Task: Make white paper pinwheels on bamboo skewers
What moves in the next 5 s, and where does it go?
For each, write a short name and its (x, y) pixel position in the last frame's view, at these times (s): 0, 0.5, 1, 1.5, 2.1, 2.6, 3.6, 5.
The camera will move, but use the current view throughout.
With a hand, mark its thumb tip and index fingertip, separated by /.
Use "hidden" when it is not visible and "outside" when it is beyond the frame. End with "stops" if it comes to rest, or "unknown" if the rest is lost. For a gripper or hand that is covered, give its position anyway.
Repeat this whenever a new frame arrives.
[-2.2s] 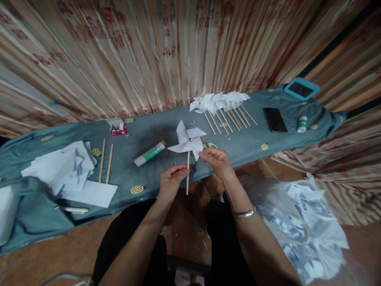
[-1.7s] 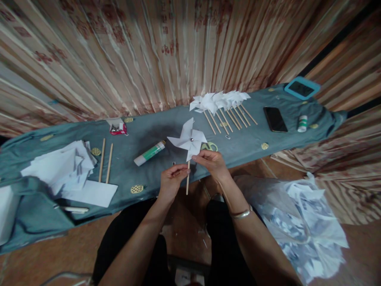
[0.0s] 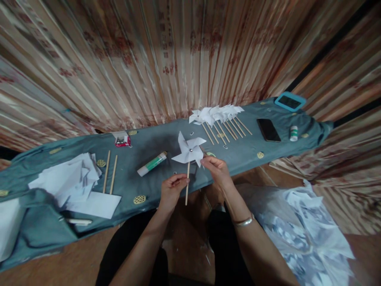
right hand: (201, 161)/(201, 163) (193, 165)/(197, 169) (191, 165)/(195, 171) (212, 152)/(211, 152) (207, 154)/(207, 156) (203, 158)/(203, 161) (196, 162)/(197, 170) (209, 154)/(207, 153)

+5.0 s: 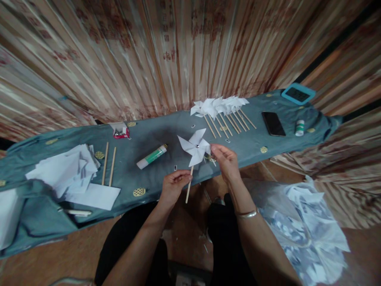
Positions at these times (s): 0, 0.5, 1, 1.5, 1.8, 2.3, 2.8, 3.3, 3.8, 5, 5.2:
right hand: (211, 147)/(209, 147) (210, 149)/(208, 153) (206, 153)/(204, 156) (201, 156)/(200, 159) (199, 158)/(199, 161) (202, 154)/(201, 159) (200, 155)/(199, 159) (210, 146)/(207, 149) (208, 147)/(206, 146) (225, 135)/(210, 134) (220, 138)/(211, 135)

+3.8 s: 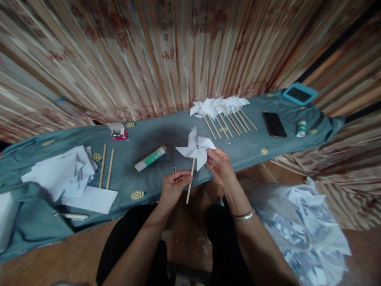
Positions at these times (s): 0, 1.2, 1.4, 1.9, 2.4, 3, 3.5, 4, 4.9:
left hand: (195, 178)/(192, 174) (198, 178)/(195, 175) (198, 179)/(195, 175) (198, 178)/(195, 174) (198, 177)/(195, 174) (195, 175)/(193, 172) (193, 172)/(189, 169) stops
right hand: (207, 149)/(205, 149) (225, 138)/(209, 136) (219, 141)/(210, 137) (209, 146)/(209, 137) (207, 149)/(208, 138) (214, 143)/(212, 141) (204, 149)/(206, 151) (195, 155)/(198, 159) (221, 145)/(219, 146)

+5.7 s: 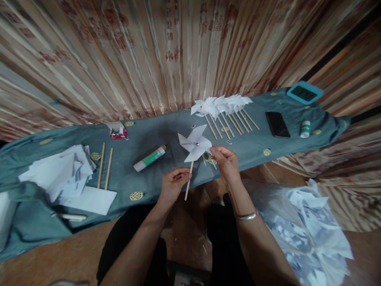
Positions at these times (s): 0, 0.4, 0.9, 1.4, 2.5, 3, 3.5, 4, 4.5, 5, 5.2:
right hand: (211, 149)/(210, 151) (203, 154)/(204, 159) (196, 159)/(199, 166) (192, 160)/(196, 169) (213, 148)/(212, 150) (207, 153)/(208, 156) (202, 157)/(205, 161) (196, 159)/(201, 166) (193, 161)/(200, 169) (221, 146)/(217, 153) (215, 148)/(213, 146)

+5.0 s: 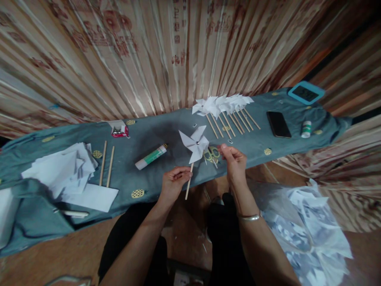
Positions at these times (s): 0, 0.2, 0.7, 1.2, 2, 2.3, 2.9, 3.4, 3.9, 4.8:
white paper pinwheel on a bamboo stick: (196, 146) (199, 148) (199, 148) (198, 148) (198, 148) (198, 147) (204, 151) (203, 150) (201, 149) (195, 145)
right hand: (222, 145)/(218, 152) (216, 146)/(214, 145) (211, 150)/(211, 150) (210, 150)/(208, 152) (205, 152)/(205, 154) (209, 148)/(208, 151) (213, 148)/(209, 147) (210, 151)/(209, 149) (207, 152)/(205, 147) (203, 154)/(204, 159)

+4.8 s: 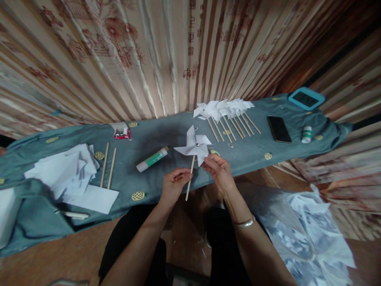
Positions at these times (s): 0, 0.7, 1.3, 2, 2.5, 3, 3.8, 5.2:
white paper pinwheel on a bamboo stick: (196, 149) (197, 143) (192, 132) (197, 80) (189, 107) (189, 111) (178, 113) (134, 142)
left hand: (195, 175)/(191, 172) (195, 174)/(192, 171) (195, 169)/(193, 166) (196, 165)/(195, 163) (198, 170)/(199, 167) (198, 170)/(199, 168) (196, 174)/(199, 172) (96, 234)/(105, 227)
right hand: (204, 158)/(205, 162) (192, 166)/(194, 168) (192, 165)/(194, 165) (214, 121)/(216, 126) (204, 124)/(206, 123) (202, 123)/(205, 121) (198, 126)/(202, 128) (171, 169)/(172, 160)

